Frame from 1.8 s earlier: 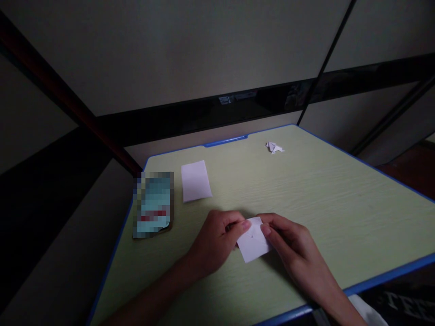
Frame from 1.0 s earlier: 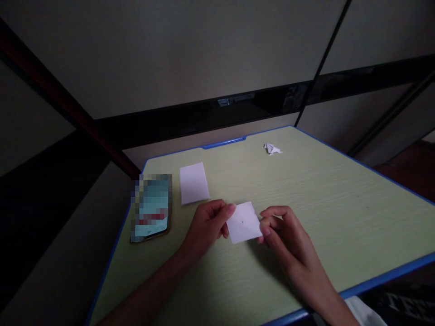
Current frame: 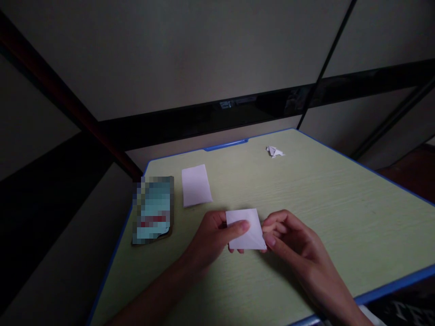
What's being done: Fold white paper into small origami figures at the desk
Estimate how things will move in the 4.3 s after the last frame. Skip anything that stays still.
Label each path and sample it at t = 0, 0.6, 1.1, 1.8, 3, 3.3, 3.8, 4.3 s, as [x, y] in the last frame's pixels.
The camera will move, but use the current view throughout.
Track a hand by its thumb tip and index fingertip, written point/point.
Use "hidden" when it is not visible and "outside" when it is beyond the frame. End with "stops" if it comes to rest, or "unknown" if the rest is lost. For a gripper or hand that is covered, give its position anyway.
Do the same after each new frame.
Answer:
folded white origami square: [245, 229] [247, 234] [247, 236] [248, 235] [257, 236] [255, 237] [255, 237] [256, 242]
left hand: [252, 224]/[251, 236] [254, 226]/[252, 237] [255, 225]/[255, 236] [254, 224]/[255, 233] [261, 232]/[260, 241] [261, 235]/[260, 239] [258, 227]/[259, 245] [262, 234]/[263, 251]

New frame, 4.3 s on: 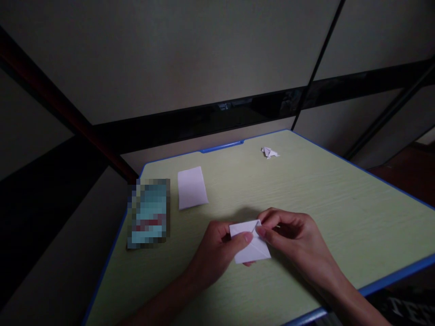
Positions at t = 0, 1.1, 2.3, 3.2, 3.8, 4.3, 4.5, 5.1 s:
folded white origami square: [249, 242] [246, 239] [249, 237] [242, 244] [241, 240] [240, 240] [240, 234] [246, 221]
left hand: [255, 234]/[256, 251] [253, 234]/[250, 245] [248, 240]/[256, 248] [244, 242]/[244, 248] [245, 239]/[244, 245] [246, 228]/[234, 241] [243, 226]/[232, 235] [248, 232]/[246, 239]
right hand: [257, 229]/[262, 240] [252, 230]/[261, 236] [251, 230]/[260, 243] [250, 247]/[262, 262] [251, 229]/[258, 241] [243, 251]/[253, 258] [249, 235]/[257, 244] [258, 228]/[266, 219]

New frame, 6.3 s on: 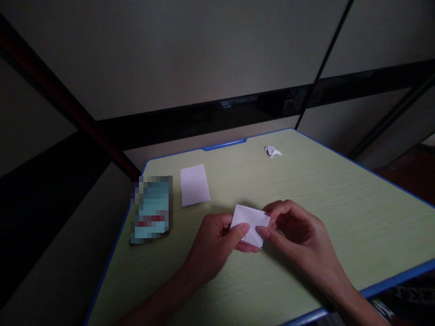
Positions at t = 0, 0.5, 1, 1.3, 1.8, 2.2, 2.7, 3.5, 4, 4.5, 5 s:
folded white origami square: [249, 226] [248, 225] [249, 228] [246, 224] [243, 223] [241, 222] [242, 221] [241, 224] [245, 229] [248, 226] [251, 240]
left hand: [252, 226]/[257, 232] [251, 224]/[256, 230] [252, 228]/[258, 233] [250, 222]/[259, 225] [251, 222]/[258, 223] [250, 220]/[255, 224] [251, 221]/[256, 221] [255, 226]/[255, 234] [256, 227]/[255, 245] [252, 224]/[259, 240] [256, 239]/[259, 258]
right hand: [260, 229]/[269, 224] [281, 204]/[285, 211] [261, 225]/[267, 226] [264, 229]/[261, 237] [263, 236]/[249, 239] [261, 233]/[256, 239] [257, 230]/[259, 242] [254, 236]/[261, 241] [255, 238]/[271, 250] [256, 233]/[271, 247] [252, 242]/[252, 266]

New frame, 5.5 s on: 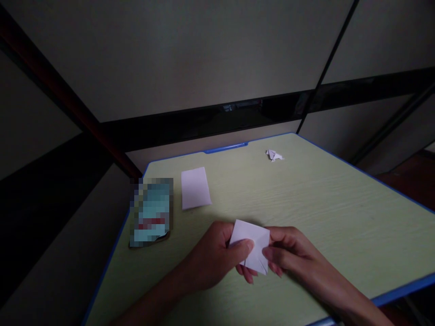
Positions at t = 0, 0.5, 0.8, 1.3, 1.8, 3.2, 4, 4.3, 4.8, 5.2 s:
folded white origami square: [249, 246] [249, 250] [251, 249] [250, 240] [247, 231] [245, 245] [249, 246] [249, 246] [247, 245] [247, 242]
left hand: [254, 246]/[257, 266] [261, 251]/[269, 272] [259, 248]/[277, 278] [258, 239]/[263, 245] [252, 222]/[253, 241] [249, 238]/[241, 252] [254, 240]/[245, 253] [254, 241]/[246, 253] [254, 237]/[246, 250] [253, 237]/[244, 248]
right hand: [257, 254]/[260, 274] [252, 253]/[245, 273] [255, 250]/[244, 265] [251, 248]/[248, 263] [253, 244]/[255, 258] [253, 235]/[255, 244] [254, 232]/[256, 242] [253, 231]/[257, 240] stops

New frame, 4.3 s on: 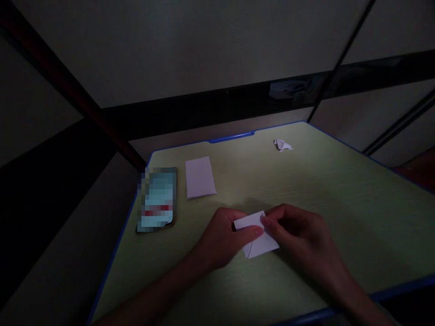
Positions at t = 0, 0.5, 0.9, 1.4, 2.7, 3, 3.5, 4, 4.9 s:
folded white origami square: [256, 235] [254, 234] [254, 231] [254, 231] [256, 231] [253, 226] [245, 228] [249, 216] [252, 218]
left hand: [261, 230]/[253, 242] [261, 226]/[253, 239] [261, 226]/[251, 236] [260, 225]/[251, 235] [259, 231]/[256, 236] [257, 224]/[256, 229] [243, 228]/[243, 235] [250, 212]/[251, 218] [253, 220]/[257, 218]
right hand: [261, 220]/[264, 229] [261, 220]/[266, 229] [262, 221]/[267, 229] [261, 223]/[272, 227] [265, 221]/[276, 240] [261, 225]/[274, 242] [258, 228]/[256, 238] [262, 226]/[272, 210] [262, 229]/[261, 209]

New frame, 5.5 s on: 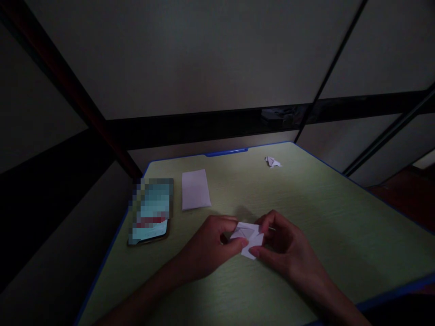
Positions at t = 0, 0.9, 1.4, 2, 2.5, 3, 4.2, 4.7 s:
folded white origami square: [248, 239] [247, 233] stops
left hand: [245, 241]/[245, 254] [244, 234]/[249, 238] [243, 231]/[248, 234] [243, 230]/[247, 233] [244, 232]/[249, 234] [243, 231]/[248, 234] [250, 236]/[258, 235] [246, 230]/[252, 232]
right hand: [250, 249]/[264, 235] [257, 234]/[262, 221] [256, 234]/[265, 225] [255, 233]/[263, 224] [257, 230]/[266, 224] [258, 230]/[266, 225] [254, 236]/[253, 242] [261, 239]/[254, 247]

